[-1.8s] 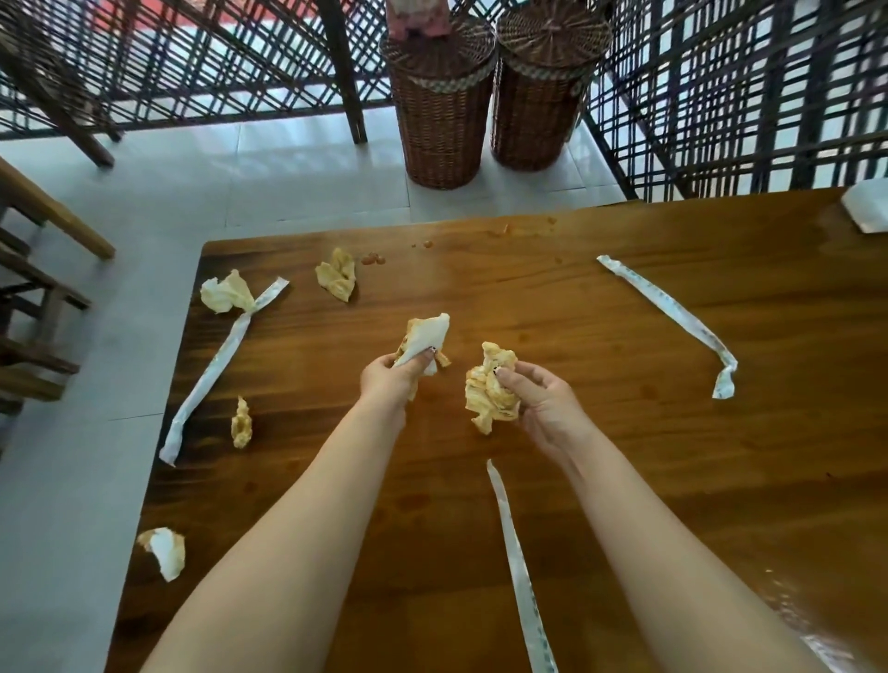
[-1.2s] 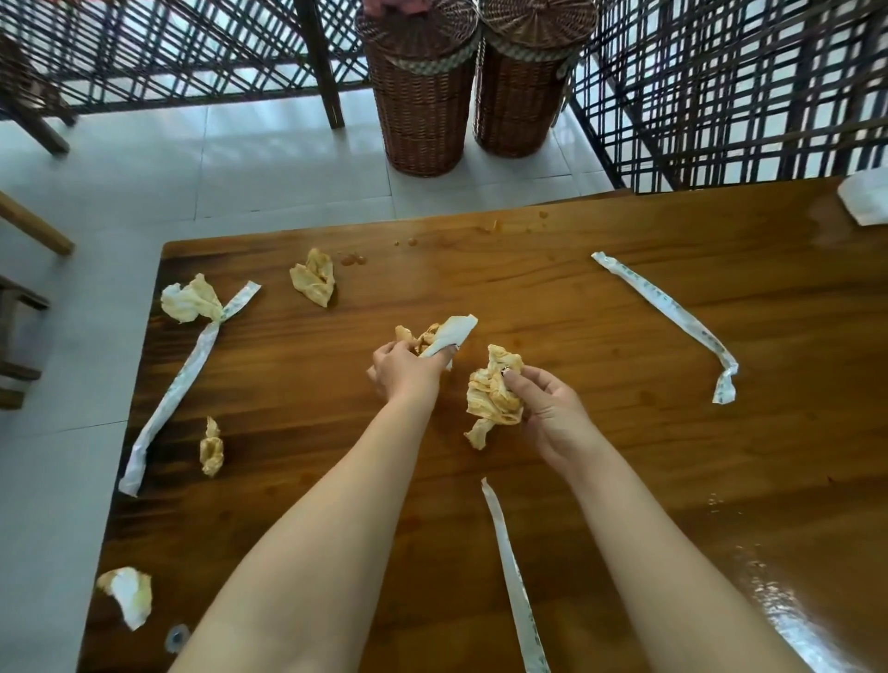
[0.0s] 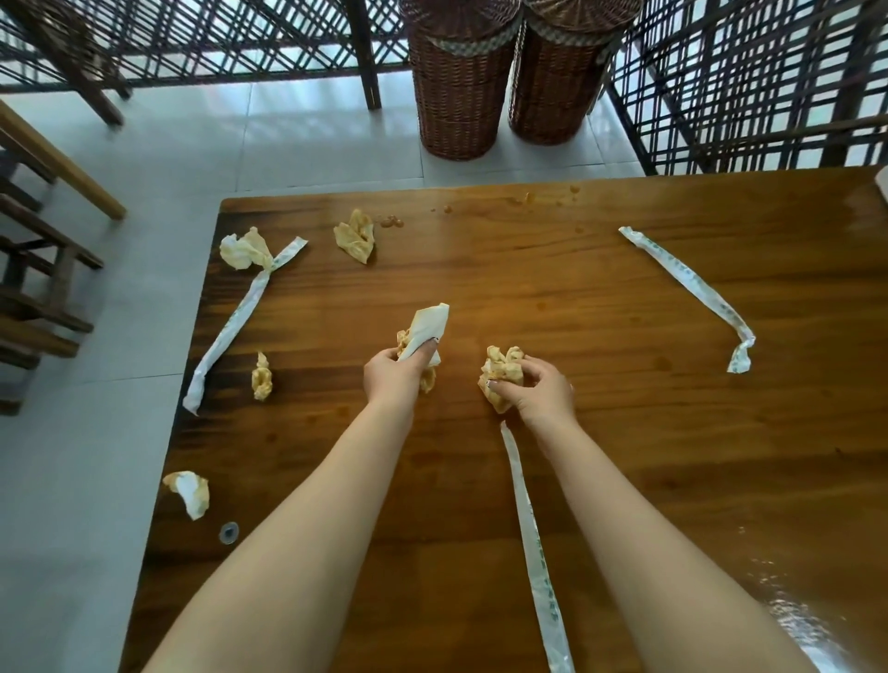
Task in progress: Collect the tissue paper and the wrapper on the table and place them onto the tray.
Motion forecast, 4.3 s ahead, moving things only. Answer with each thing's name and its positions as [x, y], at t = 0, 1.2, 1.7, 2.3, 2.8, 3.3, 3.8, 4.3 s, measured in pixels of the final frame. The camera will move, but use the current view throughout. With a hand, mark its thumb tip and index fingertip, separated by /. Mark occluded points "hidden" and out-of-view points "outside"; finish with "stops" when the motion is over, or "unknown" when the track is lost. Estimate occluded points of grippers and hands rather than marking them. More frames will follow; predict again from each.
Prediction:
bunch of white napkin and stained tissues: [423, 341] [336, 368] [151, 458] [164, 496] [212, 511] [174, 474] [132, 410] [78, 359]
wad of stained yellowish tissues: [501, 376] [439, 383] [253, 460] [213, 504] [269, 479] [257, 445] [228, 388] [226, 375]
small crumpled yellowish tissue: [261, 376] [261, 376] [261, 376] [261, 376] [261, 376] [261, 376] [245, 403] hidden
left hand: [433, 337]/[422, 352] [338, 368]/[317, 366] [139, 463]/[161, 451] [154, 509]/[163, 471] [201, 529]/[215, 483] [176, 471]/[179, 458] [134, 398]/[144, 407] [80, 350]/[90, 364]
right hand: [488, 378]/[504, 360] [433, 380]/[440, 369] [241, 460]/[252, 448] [206, 505]/[205, 503] [261, 475]/[264, 474] [244, 441]/[253, 439] [201, 386]/[244, 370] [212, 370]/[238, 372]

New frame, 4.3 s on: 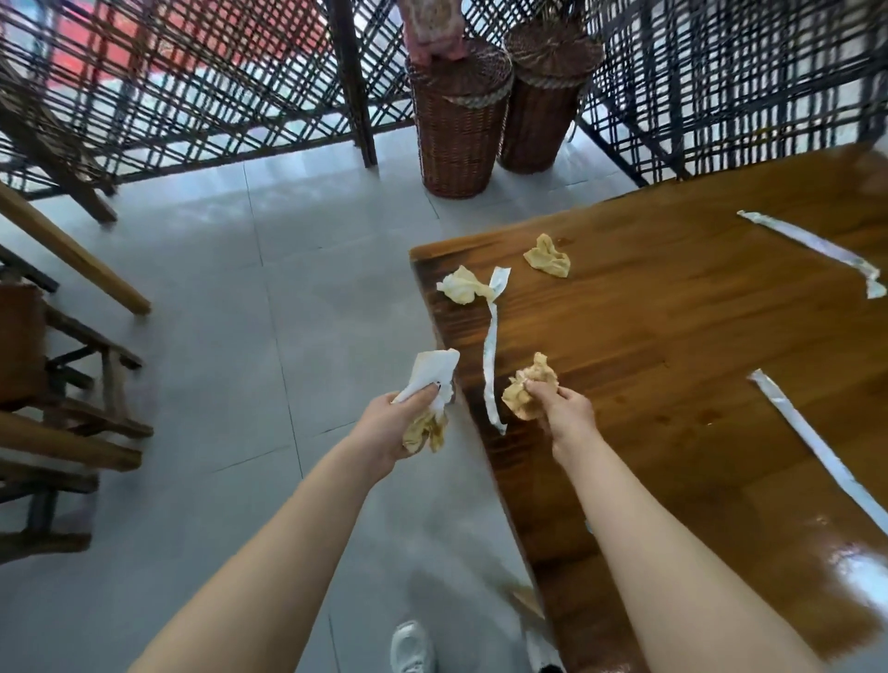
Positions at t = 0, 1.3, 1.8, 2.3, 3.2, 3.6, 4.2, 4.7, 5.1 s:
bunch of white napkin and stained tissues: [429, 397] [468, 293] [474, 288] [469, 302] [496, 219] [508, 208] [621, 226] [757, 494] outside
wad of stained yellowish tissues: [529, 387] [537, 298] [531, 289] [546, 284] [540, 245] [557, 239] [689, 305] outside outside
left hand: [436, 387]/[433, 401] [475, 292]/[467, 276] [472, 291]/[474, 280] [466, 306]/[472, 288] [504, 207]/[489, 223] [515, 198]/[499, 213] [638, 211]/[604, 234] [801, 503]/[728, 477] outside
right hand: [524, 384]/[529, 385] [529, 288]/[535, 297] [526, 282]/[532, 287] [543, 274]/[549, 283] [524, 236]/[542, 247] [552, 236]/[565, 239] [690, 298]/[701, 311] [834, 661]/outside outside

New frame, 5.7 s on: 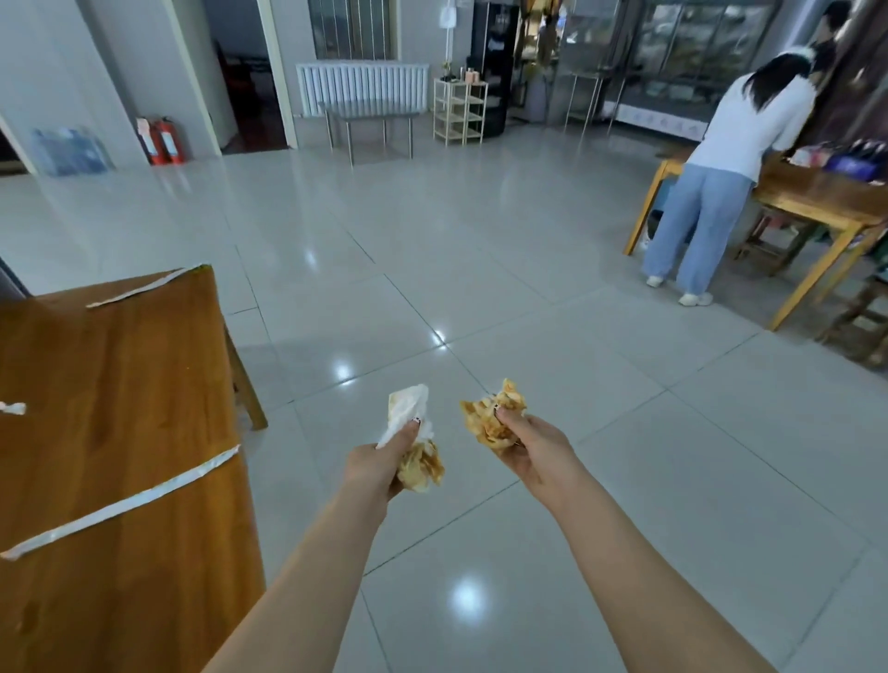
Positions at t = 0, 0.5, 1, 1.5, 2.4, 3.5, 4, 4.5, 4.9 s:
bunch of white napkin and stained tissues: [413, 438] [428, 329] [407, 280] [327, 217] [260, 186] [147, 189] [115, 219] [106, 251] [109, 276]
wad of stained yellowish tissues: [493, 416] [475, 311] [444, 259] [367, 202] [293, 163] [157, 158] [114, 182] [102, 222] [110, 253]
left hand: [418, 422]/[410, 447] [429, 314]/[429, 335] [404, 269]/[405, 284] [326, 207]/[325, 222] [257, 177]/[259, 194] [140, 175]/[152, 200] [105, 210]/[117, 227] [95, 242]/[108, 258] [102, 271]/[111, 281]
right hand: [496, 410]/[490, 414] [473, 309]/[471, 314] [441, 261]/[439, 268] [367, 205]/[369, 209] [292, 172]/[291, 176] [157, 174]/[157, 176] [119, 201]/[118, 201] [108, 236]/[109, 238] [116, 264]/[114, 266]

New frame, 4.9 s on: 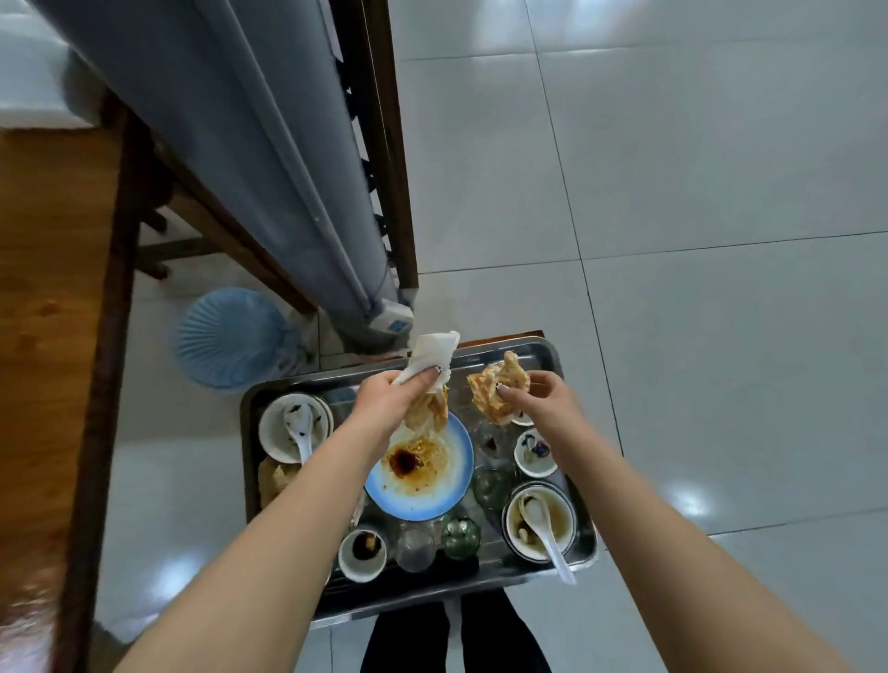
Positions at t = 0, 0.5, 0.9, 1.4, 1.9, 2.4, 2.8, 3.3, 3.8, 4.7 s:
bunch of white napkin and stained tissues: [429, 380] [419, 374] [418, 376] [416, 376] [420, 374] [440, 375] [410, 387] [399, 385] stops
wad of stained yellowish tissues: [498, 387] [468, 392] [465, 391] [465, 395] [465, 395] [476, 394] stops
left hand: [440, 367]/[430, 379] [424, 361]/[417, 370] [422, 366]/[414, 371] [422, 365]/[415, 369] [425, 363]/[417, 366] [453, 376]/[435, 353] [416, 392]/[411, 374] [399, 410]/[379, 369] [397, 396]/[383, 364] [372, 384]/[373, 365]
right hand: [494, 388]/[511, 375] [460, 391]/[475, 379] [460, 391]/[472, 393] [472, 389]/[477, 377] [470, 391]/[480, 377] [469, 356]/[477, 331] [424, 377]/[429, 368] [426, 373]/[434, 377] [414, 373]/[410, 357] [423, 382]/[420, 371]

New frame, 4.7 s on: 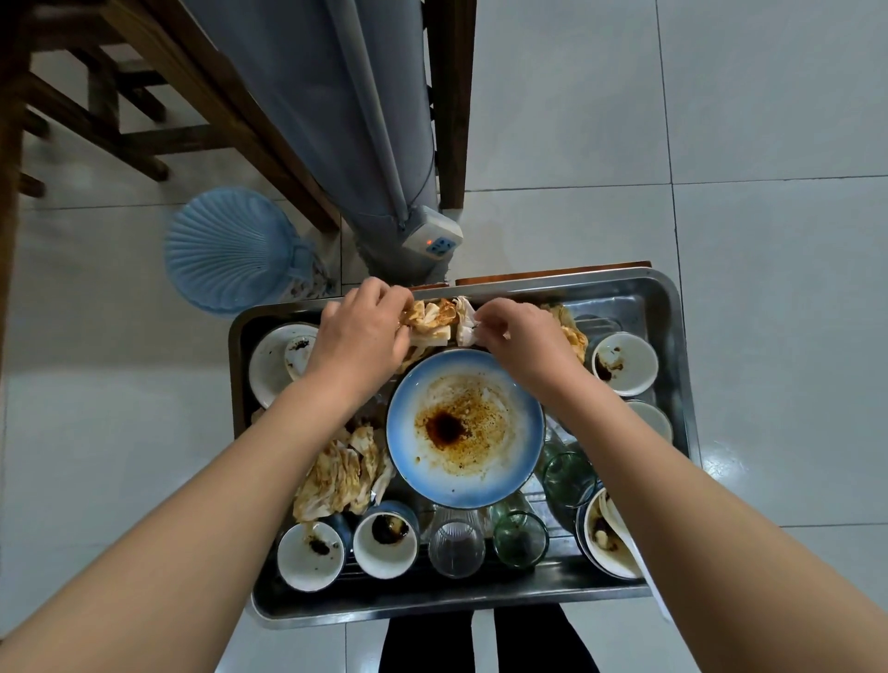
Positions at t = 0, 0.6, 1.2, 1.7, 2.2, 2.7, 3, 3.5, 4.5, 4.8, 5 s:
bunch of white napkin and stained tissues: [438, 323] [449, 325] [447, 324] [418, 331] stops
left hand: [406, 320]/[409, 294] [415, 320]/[428, 284] [408, 309]/[411, 283] [330, 225]/[322, 136] unknown
right hand: [478, 324]/[474, 308] [472, 320]/[478, 313] [461, 312]/[475, 286] [427, 178]/[489, 115] unknown

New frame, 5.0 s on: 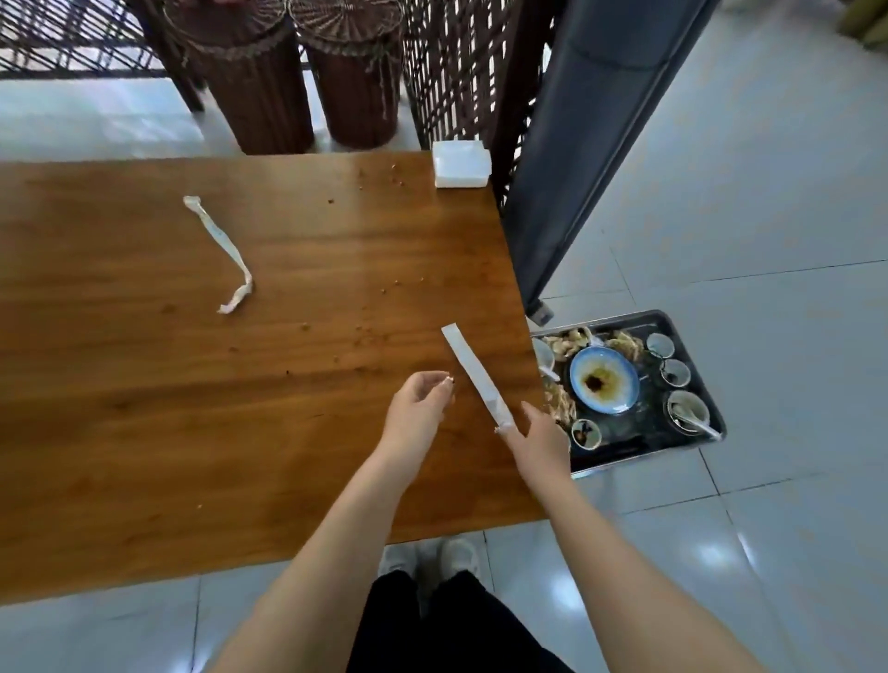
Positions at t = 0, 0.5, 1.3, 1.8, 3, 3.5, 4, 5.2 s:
flat white paper wrapper: [497, 409] [503, 410] [480, 402] [452, 361] [240, 263] [262, 245] [279, 261] outside
twisted white paper wrapper: [229, 250] [229, 250] [229, 250] [229, 250] [229, 250] [229, 250] [223, 246] outside
left hand: [445, 376]/[450, 372] [438, 391]/[442, 388] [400, 381]/[406, 377] [336, 386]/[338, 382] [165, 228]/[173, 248] [249, 228]/[231, 255] [220, 235]/[219, 241] outside
right hand: [498, 422]/[524, 400] [509, 430]/[516, 438] [461, 375]/[469, 364] [441, 320]/[429, 328] [213, 214]/[220, 211] [256, 203]/[253, 200] [273, 220]/[272, 219] outside

